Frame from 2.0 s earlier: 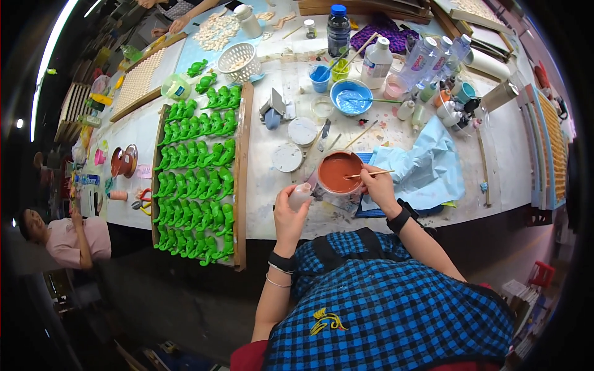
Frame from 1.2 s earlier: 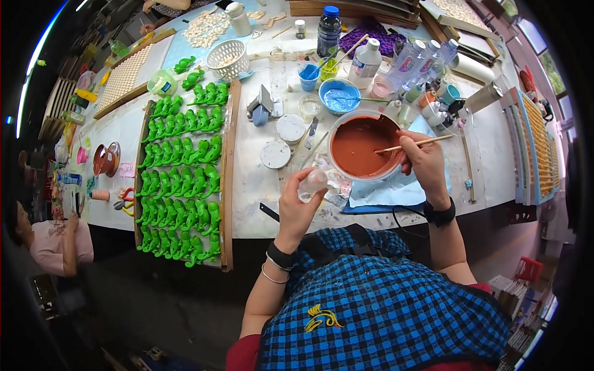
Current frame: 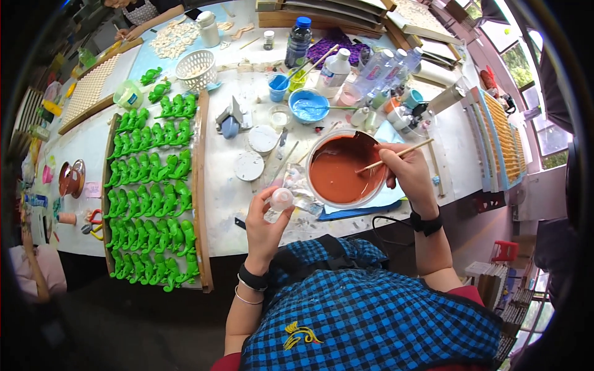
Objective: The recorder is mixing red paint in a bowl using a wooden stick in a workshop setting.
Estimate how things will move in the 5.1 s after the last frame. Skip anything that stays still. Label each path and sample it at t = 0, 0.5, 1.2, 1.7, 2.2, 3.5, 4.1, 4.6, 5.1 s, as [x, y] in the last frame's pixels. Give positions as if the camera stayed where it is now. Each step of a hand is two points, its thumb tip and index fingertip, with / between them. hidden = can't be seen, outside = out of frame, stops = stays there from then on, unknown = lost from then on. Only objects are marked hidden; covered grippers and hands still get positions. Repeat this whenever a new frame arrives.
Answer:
plastic tub of red-brown paint: [346, 170] [305, 188] [316, 191] [308, 185] [305, 185] [304, 189] [303, 177] [312, 173] [358, 169]
small translucent squeeze bottle: [279, 202] [249, 214] [262, 211] [260, 204] [260, 202] [262, 220] [257, 220] [259, 211] [295, 196]
wooden stirring stick: [394, 156] [327, 162] [319, 163] [313, 161] [321, 179] [327, 195] [330, 187] [351, 174] [410, 162]
left hand: [292, 208]/[279, 191] [261, 220]/[244, 207] [273, 214]/[253, 201] [271, 207]/[252, 194] [270, 205]/[253, 192] [273, 226]/[258, 212] [268, 226]/[252, 211] [269, 217]/[255, 203] [302, 206]/[290, 185]
right hand: [383, 150]/[373, 148] [319, 163]/[314, 166] [316, 170]/[316, 175] [306, 160]/[306, 162] [319, 175]/[318, 177] [327, 193]/[325, 190] [324, 183]/[321, 176] [342, 169]/[334, 161] [401, 152]/[384, 145]

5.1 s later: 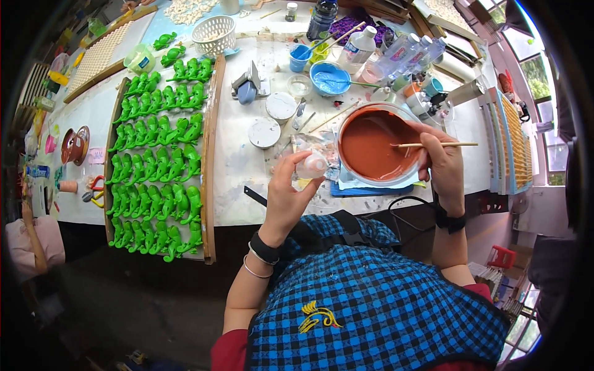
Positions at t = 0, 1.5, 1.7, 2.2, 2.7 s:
plastic tub of red-brown paint: [381, 145] hidden [390, 155] stops
small translucent squeeze bottle: [312, 167] hidden [321, 176] [321, 175] hidden
wooden stirring stick: [433, 145] hidden [445, 153] stops

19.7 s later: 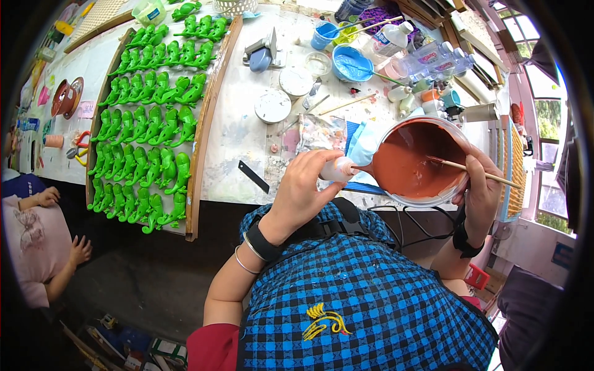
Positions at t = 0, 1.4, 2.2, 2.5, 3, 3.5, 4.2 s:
plastic tub of red-brown paint: [421, 161] [408, 160] [407, 159] [410, 158] [409, 158] [385, 137] [331, 87]
small translucent squeeze bottle: [338, 170] hidden [339, 168] [339, 168] [340, 169] [313, 160] [237, 161]
wooden stirring stick: [474, 172] [458, 163] [451, 160] [452, 159] [450, 158] [424, 147] [353, 106]
right hand: [473, 154]/[458, 139] [454, 150]/[438, 138] [447, 147]/[430, 139] [447, 146]/[430, 137] [445, 145]/[429, 137] [420, 137]/[404, 129] [352, 97]/[343, 101]

